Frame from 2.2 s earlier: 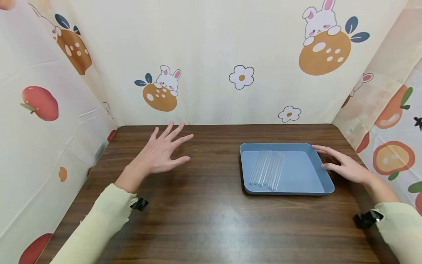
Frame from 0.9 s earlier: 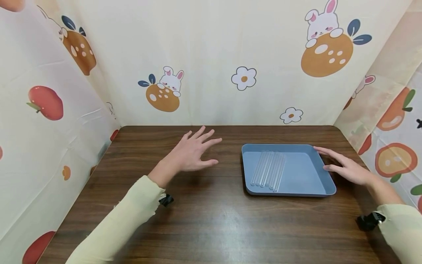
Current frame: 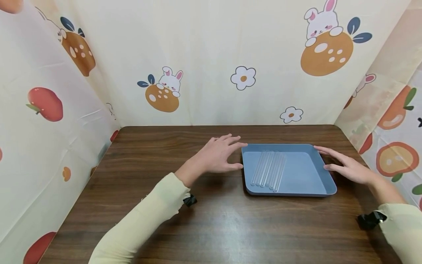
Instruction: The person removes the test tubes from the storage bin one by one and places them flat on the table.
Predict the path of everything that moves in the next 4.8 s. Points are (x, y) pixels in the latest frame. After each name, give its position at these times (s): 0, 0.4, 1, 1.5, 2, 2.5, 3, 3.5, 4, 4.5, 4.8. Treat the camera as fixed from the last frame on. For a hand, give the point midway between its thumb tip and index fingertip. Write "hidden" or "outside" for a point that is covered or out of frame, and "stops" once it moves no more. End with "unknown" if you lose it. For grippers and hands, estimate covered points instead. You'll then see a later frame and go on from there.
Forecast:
left hand: (245, 156) (253, 158) (263, 158) (265, 157) (264, 160) (264, 162) (262, 163) (258, 170) stops

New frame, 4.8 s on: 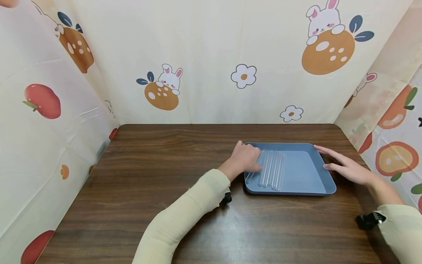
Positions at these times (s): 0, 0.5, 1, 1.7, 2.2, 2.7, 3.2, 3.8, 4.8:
clear glass test tube: (255, 166) (258, 164) (259, 160) (250, 157) (235, 156) (217, 155) (200, 155) (182, 154) (152, 155)
left hand: (258, 166) (265, 158) (266, 154) (255, 151) (240, 150) (220, 149) (202, 149) (183, 148) (152, 148)

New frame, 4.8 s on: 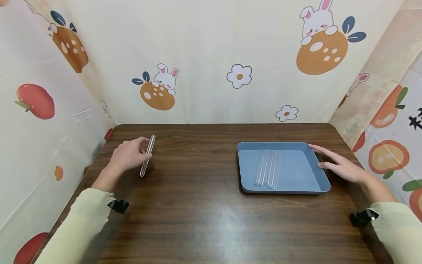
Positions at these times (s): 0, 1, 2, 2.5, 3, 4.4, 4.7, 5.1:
clear glass test tube: (148, 155) (143, 160) stops
left hand: (148, 149) (143, 154) (143, 155) (142, 155) (141, 154) (164, 146) (173, 145) (186, 143)

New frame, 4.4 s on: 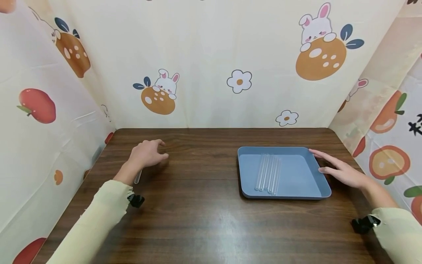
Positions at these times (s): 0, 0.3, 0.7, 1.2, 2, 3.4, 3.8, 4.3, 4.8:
left hand: (165, 150) (173, 149) (187, 147) (200, 146) (222, 148) (256, 159) (261, 163) (263, 165) (262, 168)

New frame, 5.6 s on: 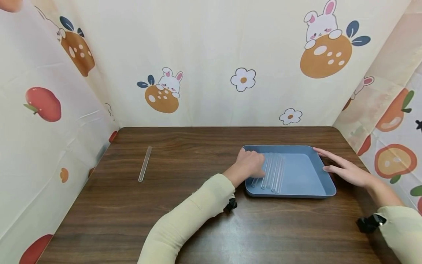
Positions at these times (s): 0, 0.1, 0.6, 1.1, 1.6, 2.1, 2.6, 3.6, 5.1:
clear glass test tube: (262, 170) (262, 170) (261, 170) (261, 169) (262, 167) (262, 163) (260, 164) (241, 162) (202, 156)
left hand: (262, 173) (262, 173) (263, 173) (263, 172) (264, 169) (265, 164) (264, 163) (244, 158) (204, 151)

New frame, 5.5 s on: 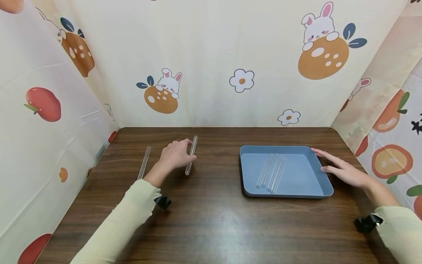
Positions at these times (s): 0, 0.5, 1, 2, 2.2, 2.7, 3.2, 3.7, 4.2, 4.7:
clear glass test tube: (191, 155) (181, 156) (173, 157) (160, 161) (158, 162) stops
left hand: (193, 151) (182, 151) (175, 152) (160, 158) (158, 159) (158, 162) (158, 160) (158, 160) (157, 159) (156, 156)

